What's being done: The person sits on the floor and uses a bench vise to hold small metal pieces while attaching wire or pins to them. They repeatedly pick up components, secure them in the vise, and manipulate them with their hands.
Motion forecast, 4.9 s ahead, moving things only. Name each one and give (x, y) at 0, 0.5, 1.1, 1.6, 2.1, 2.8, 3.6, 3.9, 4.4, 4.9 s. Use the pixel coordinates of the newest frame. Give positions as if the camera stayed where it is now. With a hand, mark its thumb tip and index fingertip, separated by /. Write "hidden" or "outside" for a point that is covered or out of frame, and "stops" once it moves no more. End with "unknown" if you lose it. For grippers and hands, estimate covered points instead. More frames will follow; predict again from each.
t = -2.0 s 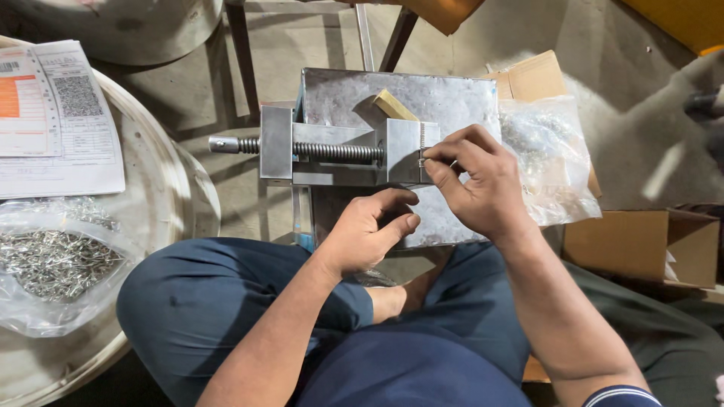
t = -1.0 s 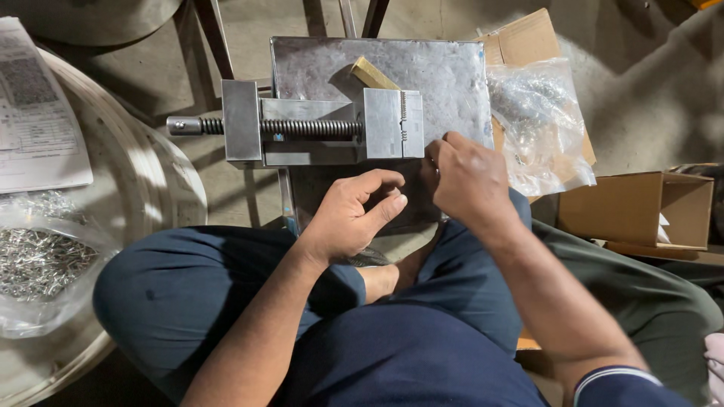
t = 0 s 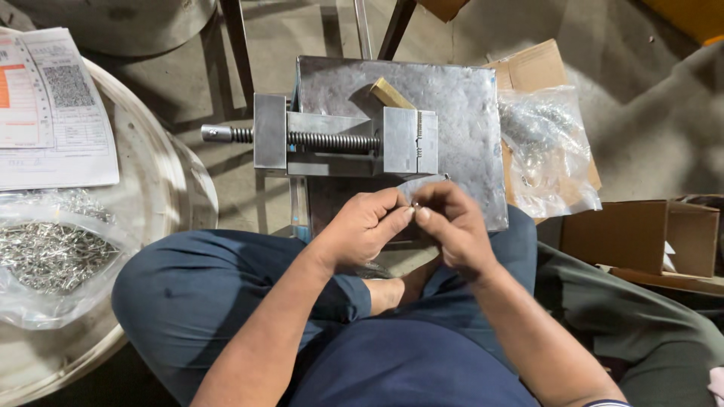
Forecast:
small bent metal pin: (415, 207) (430, 158) (419, 157) hidden hidden hidden hidden hidden hidden hidden
small bent metal pin: hidden hidden hidden (450, 176) (436, 195) (425, 189) (418, 152) hidden hidden hidden
small bent metal pin: hidden hidden hidden hidden (443, 177) (443, 177) (443, 177) (443, 177) (440, 172) (418, 199)
left hand: (410, 212)/(403, 221) (410, 208)/(413, 198) (411, 208)/(413, 199) (410, 214)/(410, 202) (421, 223)/(416, 202) (412, 209)/(413, 202) (409, 210)/(410, 194) (407, 214)/(408, 198) (407, 214)/(408, 198) (417, 212)/(418, 205)
right hand: (423, 212)/(420, 199) (440, 159)/(443, 154) (439, 162)/(438, 153) (462, 182)/(461, 171) (445, 191)/(450, 191) (430, 188)/(433, 185) (435, 158)/(433, 147) (468, 164)/(466, 156) (450, 179)/(448, 171) (423, 202)/(430, 198)

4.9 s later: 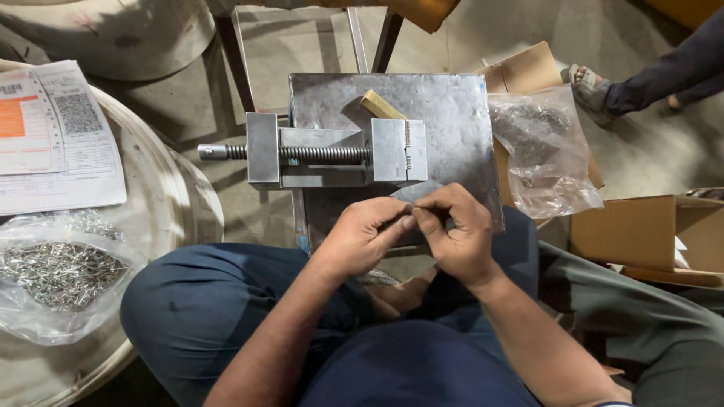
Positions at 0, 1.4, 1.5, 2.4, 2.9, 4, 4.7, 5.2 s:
bunch of small metal pins: hidden hidden hidden hidden (558, 188) (464, 182) stops
small bent metal pin: hidden hidden hidden hidden hidden hidden (474, 178) (430, 203)
left hand: (412, 220)/(414, 212) (400, 222)/(400, 201) (392, 223)/(391, 207) (354, 219)/(351, 209) (367, 220)/(365, 207) (412, 221)/(405, 209) (422, 220)/(415, 202) (422, 224)/(426, 199)
right hand: (418, 210)/(425, 205) (445, 164)/(444, 156) (473, 172)/(474, 162) (536, 151)/(560, 142) (558, 168)/(560, 162) (466, 182)/(469, 177) (478, 176)/(477, 178) (440, 203)/(438, 210)

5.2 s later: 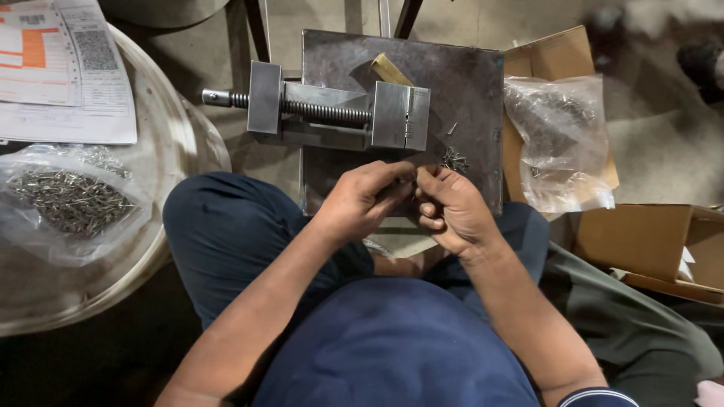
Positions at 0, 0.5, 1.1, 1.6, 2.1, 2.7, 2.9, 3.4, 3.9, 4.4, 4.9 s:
small bent metal pin: (416, 172) (406, 177) (421, 168) (408, 120) (405, 115) (396, 186) (423, 145) (410, 123) (409, 117) (405, 117) (407, 140)
left hand: (406, 191)/(412, 168) (402, 183)/(403, 178) (399, 184)/(396, 183) (391, 175)/(393, 177) (391, 177)/(393, 181) (395, 195)/(400, 199) (394, 186)/(397, 186) stops
right hand: (426, 173)/(424, 180) (422, 181)/(413, 183) (427, 172)/(428, 165) (420, 122)/(420, 115) (420, 127)/(416, 116) (402, 191)/(404, 183) (427, 149)/(432, 146) (420, 125)/(424, 120) (419, 119)/(423, 117) (414, 118)/(417, 116) (418, 139)/(418, 133)

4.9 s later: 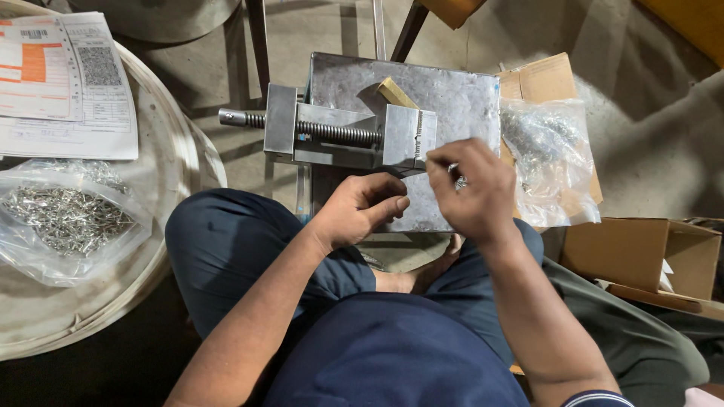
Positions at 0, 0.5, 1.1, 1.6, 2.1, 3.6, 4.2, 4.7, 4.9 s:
small bent metal pin: hidden hidden hidden (469, 193) (445, 212) (423, 160) (421, 162) hidden hidden
left hand: (405, 202)/(406, 201) (403, 203)/(403, 202) (400, 209)/(398, 204) (408, 217)/(405, 207) (424, 223)/(424, 199) (410, 212)/(412, 199) (409, 212)/(410, 199) (402, 220)/(401, 209) (406, 220)/(404, 207)
right hand: (434, 159)/(434, 153) (431, 167)/(426, 157) (479, 171)/(479, 164) (473, 202)/(472, 191) (452, 214)/(451, 213) (433, 163)/(437, 158) (437, 166)/(437, 155) (469, 209)/(470, 201) (460, 201)/(458, 187)

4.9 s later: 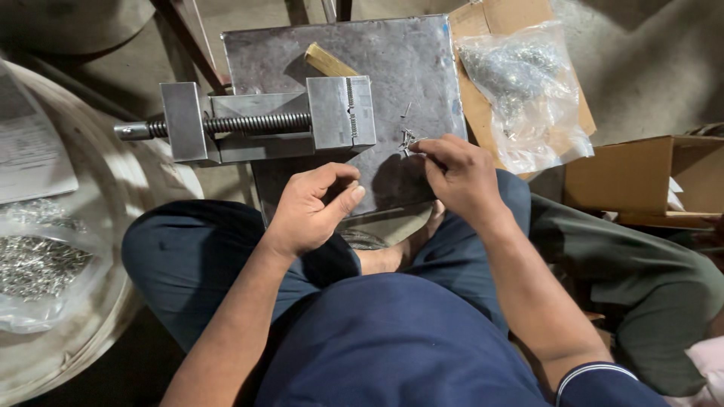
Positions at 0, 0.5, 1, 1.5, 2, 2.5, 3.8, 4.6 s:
small bent metal pin: hidden hidden (415, 151) (371, 170) (368, 137) (358, 133) hidden hidden
small bent metal pin: hidden hidden hidden hidden hidden hidden (405, 116) (368, 160)
left hand: (361, 192)/(360, 179) (363, 191)/(360, 178) (363, 192)/(362, 181) (373, 184)/(370, 184) (363, 179)/(367, 165) (362, 182)/(365, 168) (359, 185)/(358, 170) (357, 180)/(363, 175)
right hand: (421, 160)/(416, 146) (413, 157)/(401, 141) (421, 157)/(415, 148) (381, 174)/(381, 163) (380, 135)/(382, 130) (367, 135)/(367, 128) (407, 120)/(410, 118) (378, 161)/(380, 156)

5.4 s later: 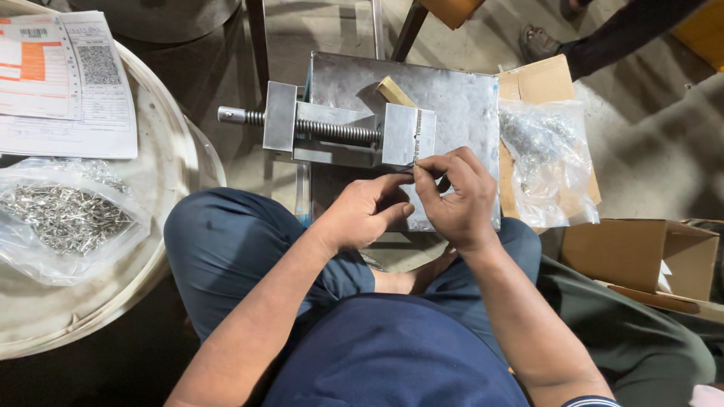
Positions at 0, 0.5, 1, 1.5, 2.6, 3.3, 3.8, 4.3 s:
small bent metal pin: hidden hidden hidden hidden (416, 210) (416, 165) (410, 160) hidden
left hand: (409, 210)/(415, 181) (406, 207)/(410, 180) (397, 213)/(400, 193) (394, 211)/(394, 196) (413, 213)/(411, 214) (403, 207)/(404, 179) stops
right hand: (418, 169)/(422, 162) (420, 167)/(433, 151) (472, 189)/(473, 184) (455, 191)/(460, 184) (423, 214)/(431, 197) (427, 164)/(432, 158) (420, 163)/(422, 157) (443, 171)/(445, 162)

